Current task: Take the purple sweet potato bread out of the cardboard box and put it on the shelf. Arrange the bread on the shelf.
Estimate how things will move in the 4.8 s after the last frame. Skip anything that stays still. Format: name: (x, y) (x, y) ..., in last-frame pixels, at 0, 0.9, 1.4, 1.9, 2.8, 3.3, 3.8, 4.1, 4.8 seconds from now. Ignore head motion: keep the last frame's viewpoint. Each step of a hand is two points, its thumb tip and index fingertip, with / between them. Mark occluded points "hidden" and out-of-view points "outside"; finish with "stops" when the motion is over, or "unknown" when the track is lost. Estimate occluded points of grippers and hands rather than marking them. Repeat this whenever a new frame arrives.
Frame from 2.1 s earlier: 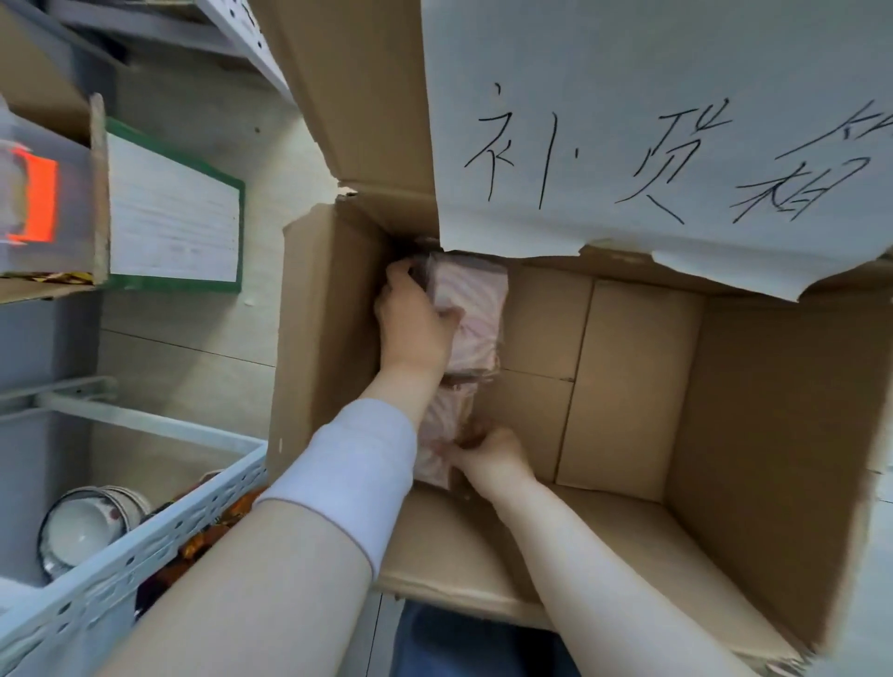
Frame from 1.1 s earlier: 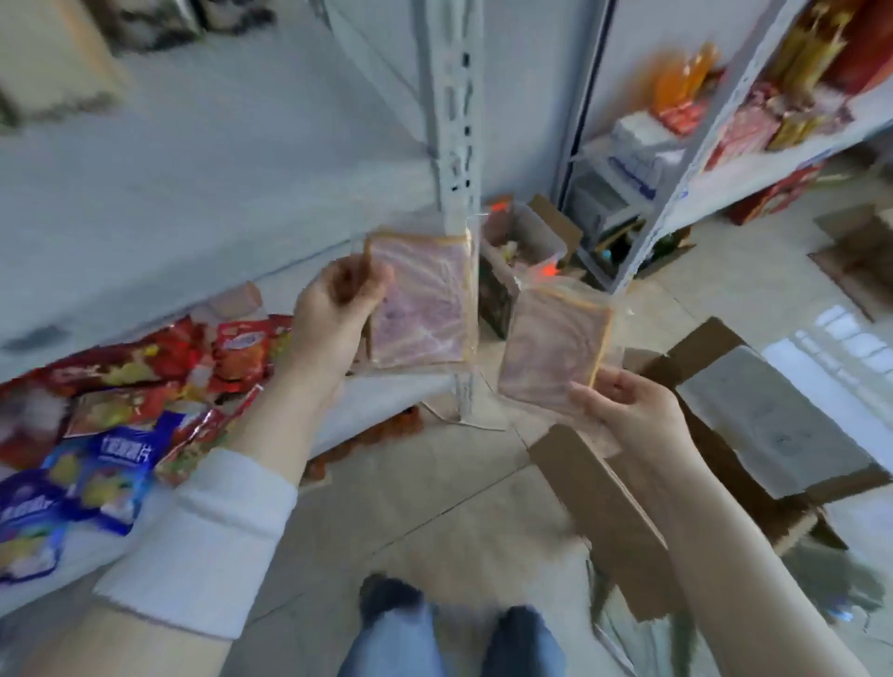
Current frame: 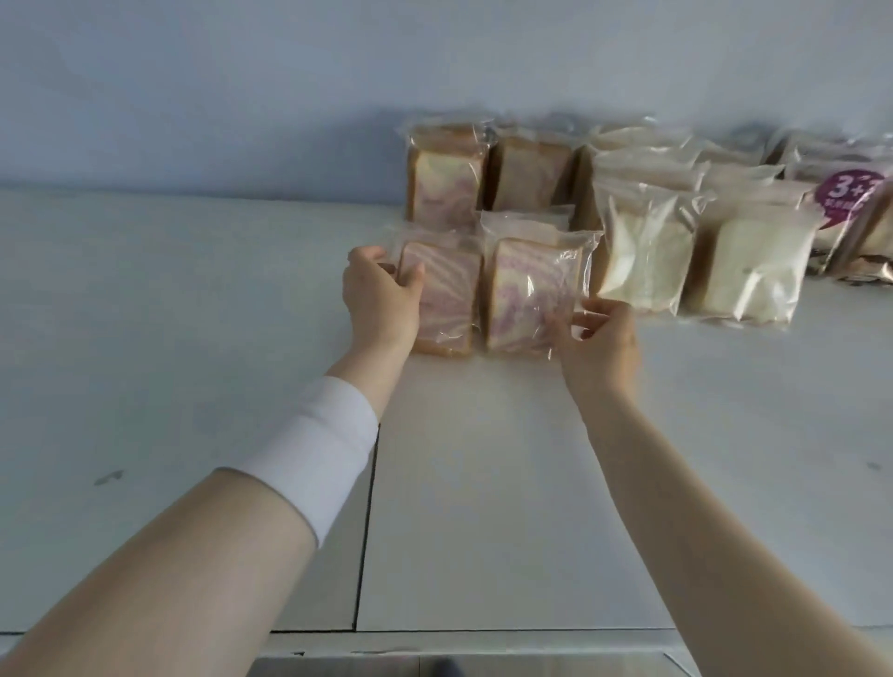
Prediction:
purple swirl bread packet: (440, 296) hidden hidden hidden hidden hidden (425, 278) stops
purple swirl bread packet: (534, 295) hidden hidden hidden hidden hidden (548, 273) stops
purple swirl bread packet: hidden outside outside outside outside outside outside outside (438, 338)
purple swirl bread packet: hidden hidden hidden outside outside outside outside outside (555, 330)
left hand: (416, 261)/(379, 251) outside outside outside outside outside outside outside (433, 314)/(379, 278)
right hand: (551, 303)/(582, 300) outside outside outside outside outside outside outside (551, 362)/(611, 305)

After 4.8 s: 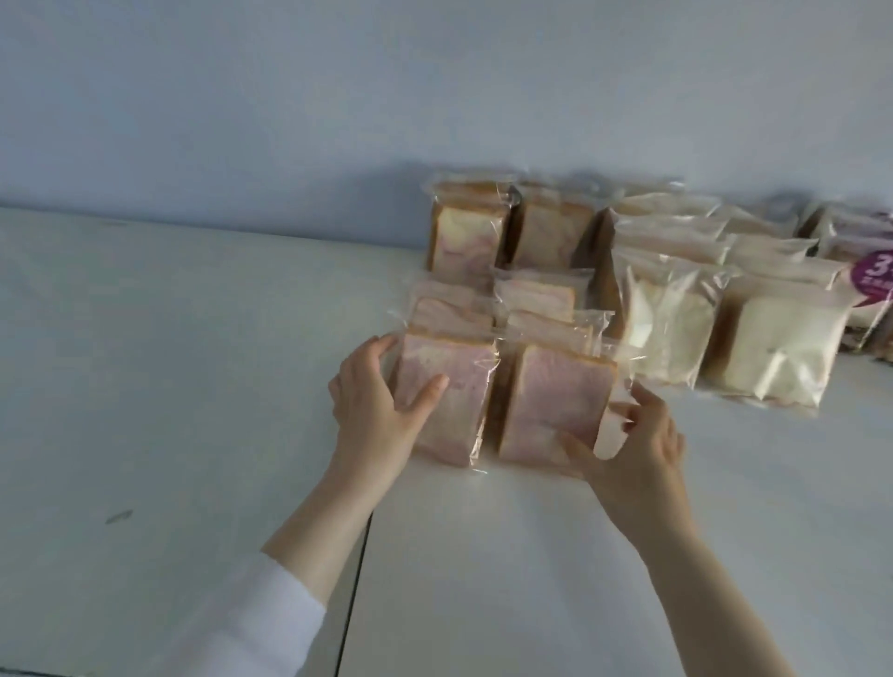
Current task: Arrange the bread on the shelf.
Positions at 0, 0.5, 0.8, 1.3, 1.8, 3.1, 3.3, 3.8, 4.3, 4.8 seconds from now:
purple swirl bread packet: (451, 320) (451, 320) (451, 320) (436, 310) (461, 229) (490, 224) stops
purple swirl bread packet: (444, 396) (435, 420) (435, 420) (436, 393) (454, 302) stops
purple swirl bread packet: (558, 408) (497, 385) (497, 385) (497, 385) (497, 385) (559, 373) (569, 374) (570, 375) (580, 375) (578, 343)
purple swirl bread packet: (453, 293) (453, 293) (457, 290) (461, 270) (470, 213) stops
purple swirl bread packet: (539, 295) (539, 295) (539, 295) (539, 295) (539, 295) (539, 295) (539, 295) (547, 297) (554, 298) (563, 260)
left hand: (440, 375)/(391, 334) (405, 251)/(414, 278) (424, 272)/(415, 264) (423, 253)/(424, 235) (416, 220)/(421, 204) (443, 255)/(383, 222) (570, 195)/(579, 197) unknown
right hand: (555, 434)/(621, 378) (417, 403)/(456, 297) (416, 410)/(432, 326) (412, 372)/(428, 312) (452, 315)/(478, 259) (554, 407)/(593, 369) (563, 410)/(600, 368) (561, 414)/(598, 372) (575, 414)/(605, 369) (572, 381)/(608, 339)

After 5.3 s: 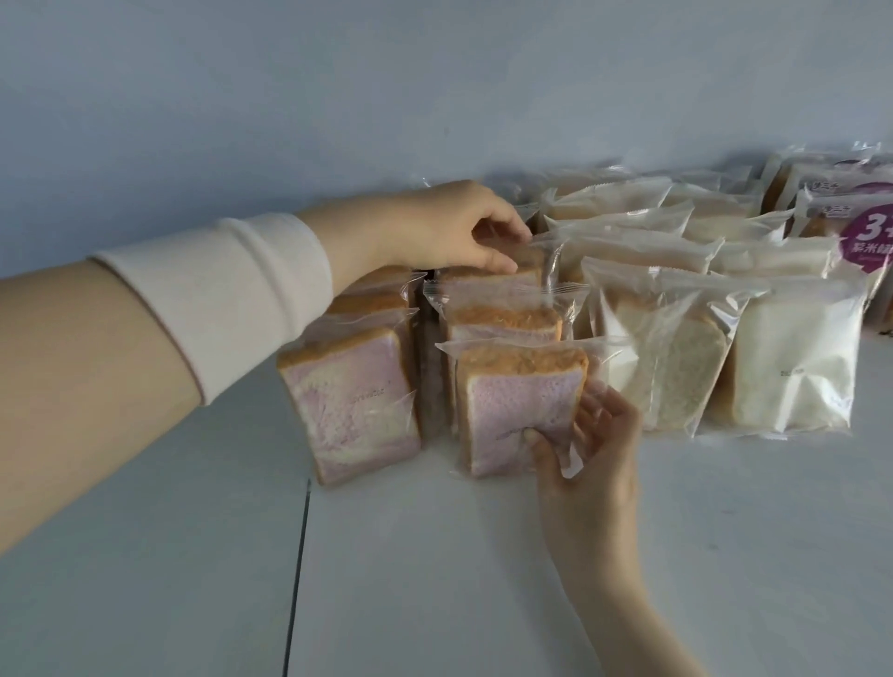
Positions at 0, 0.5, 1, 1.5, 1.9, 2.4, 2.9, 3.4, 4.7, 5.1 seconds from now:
purple swirl bread packet: (505, 320) (492, 299) (513, 291) (490, 290) (490, 290) (490, 290) (490, 290) (490, 290) hidden hidden
purple swirl bread packet: (354, 401) (354, 401) (354, 401) (354, 401) (362, 393) (368, 380) (372, 372) (378, 351) stops
purple swirl bread packet: (520, 408) (503, 383) (502, 377) (501, 377) (505, 376) (505, 374) (500, 367) (500, 397) stops
purple swirl bread packet: (495, 275) (496, 259) (510, 247) (493, 248) stops
white bread packet: (660, 353) (660, 353) (660, 353) (660, 353) (660, 353) (660, 353) (660, 353) (660, 353) (637, 335) (620, 334)
left hand: (520, 265)/(530, 239) (535, 243)/(546, 215) (490, 367)/(510, 253) (491, 367)/(478, 212) (373, 423)/(281, 343) (376, 373)/(285, 317) (380, 361)/(306, 316) (396, 323)/(330, 222) (648, 310)/(652, 214) (640, 314)/(644, 203)
right hand: (530, 435)/(573, 393) (513, 405)/(571, 330) (492, 411)/(560, 335) (483, 417)/(553, 337) (482, 405)/(552, 322) (469, 391)/(540, 329) (464, 376)/(524, 329) (603, 380)/(617, 319) (628, 367)/(698, 277) (604, 364)/(672, 292)

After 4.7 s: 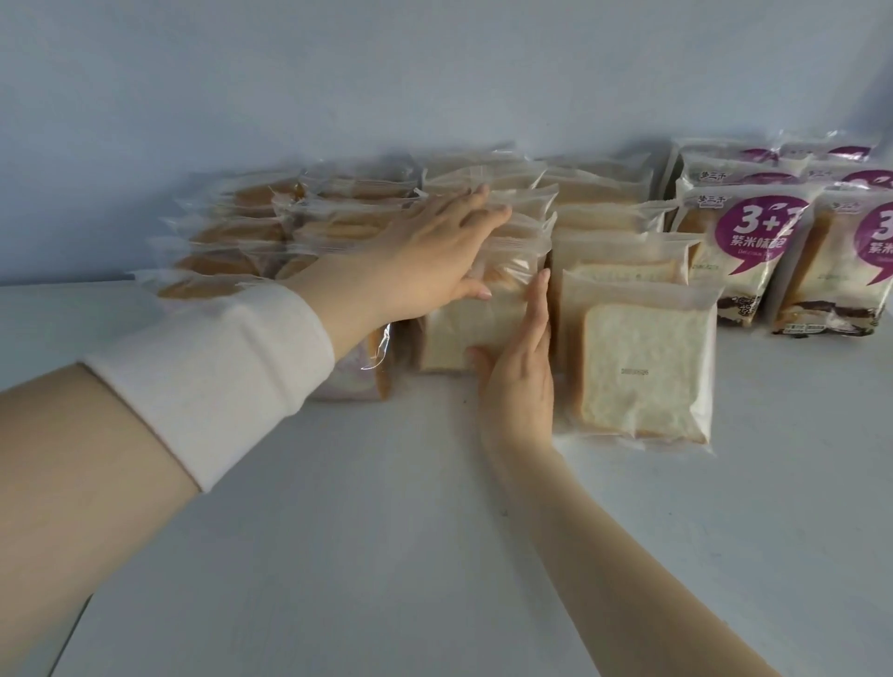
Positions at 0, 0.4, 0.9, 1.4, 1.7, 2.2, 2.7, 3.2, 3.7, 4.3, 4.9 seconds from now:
white bread packet: (477, 314) (473, 314) (480, 348) stops
white bread packet: (642, 366) (642, 366) (642, 366) (629, 320) (622, 310) (618, 307) (605, 304) (606, 301) (612, 319) stops
3+2 purple-label bread packet: (739, 251) (739, 251) (739, 251) (739, 251) (739, 251) (739, 251) (739, 251) (739, 251) (734, 254) (697, 254) (684, 250)
left hand: (491, 292)/(505, 198) (486, 295)/(498, 187) (568, 279)/(568, 158) (629, 312)/(623, 211) (626, 324)/(626, 195) (640, 315)/(636, 176) (619, 321)/(601, 214) (618, 308)/(633, 183) (772, 244)/(776, 127) (774, 223)/(751, 159) (752, 218)/(727, 163)
right hand: (478, 346)/(537, 262) (465, 342)/(538, 277) (646, 352)/(710, 269) (608, 362)/(673, 278) (596, 356)/(674, 273) (590, 362)/(671, 271) (588, 343)/(658, 268) (583, 346)/(646, 280) (744, 310)/(800, 272) (691, 258)/(749, 227) (672, 261)/(702, 218)

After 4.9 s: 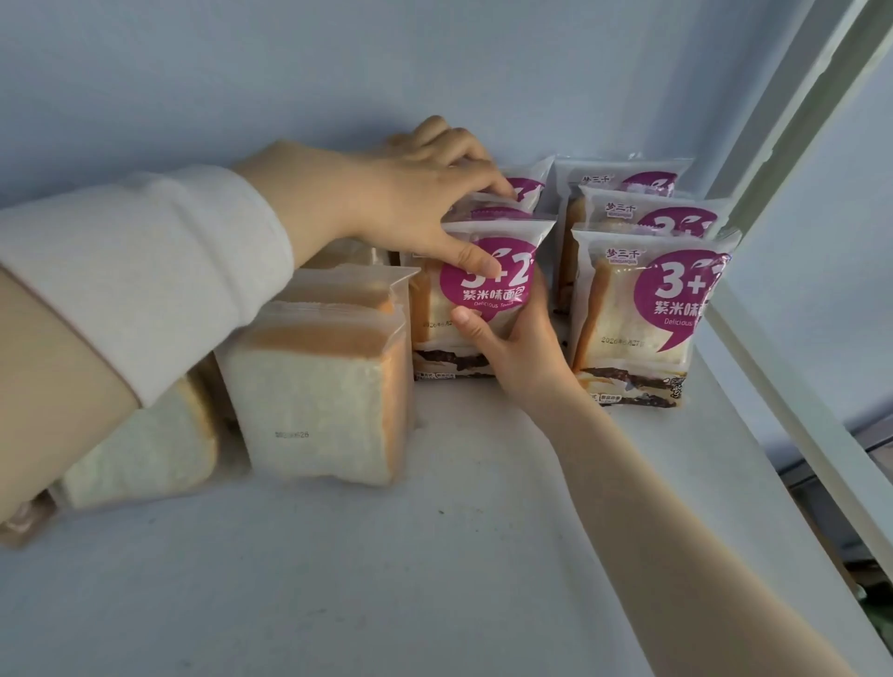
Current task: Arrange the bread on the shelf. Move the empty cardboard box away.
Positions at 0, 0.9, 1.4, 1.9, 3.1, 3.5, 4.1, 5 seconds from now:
3+2 purple-label bread packet: (472, 297) (476, 315) (476, 315) (471, 303) (440, 394) (440, 394) hidden hidden
3+2 purple-label bread packet: (643, 320) (645, 321) (598, 312) (596, 302) (599, 362) (599, 362) hidden hidden
left hand: (499, 273)/(510, 193) (680, 279)/(697, 157) (646, 285)/(645, 170) (527, 316)/(582, 170) (505, 516)/(551, 335) unknown
right hand: (451, 314)/(502, 255) (619, 333)/(687, 267) (572, 338)/(610, 254) (555, 359)/(620, 257) (615, 552)/(720, 423) unknown

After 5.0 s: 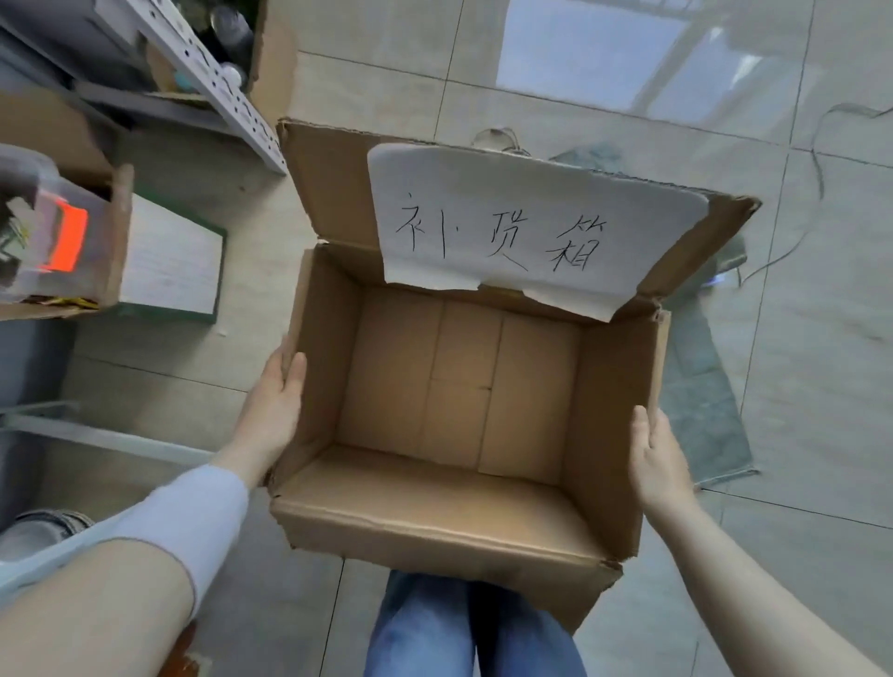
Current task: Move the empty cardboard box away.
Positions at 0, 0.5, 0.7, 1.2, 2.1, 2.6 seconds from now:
cardboard box with paper label: (467, 384) (483, 404) (500, 454) outside outside outside
left hand: (304, 354)/(285, 338) (276, 401)/(278, 385) (226, 533)/(237, 494) outside unknown
right hand: (636, 406)/(642, 400) (682, 433)/(680, 422) (750, 505)/(740, 479) outside unknown

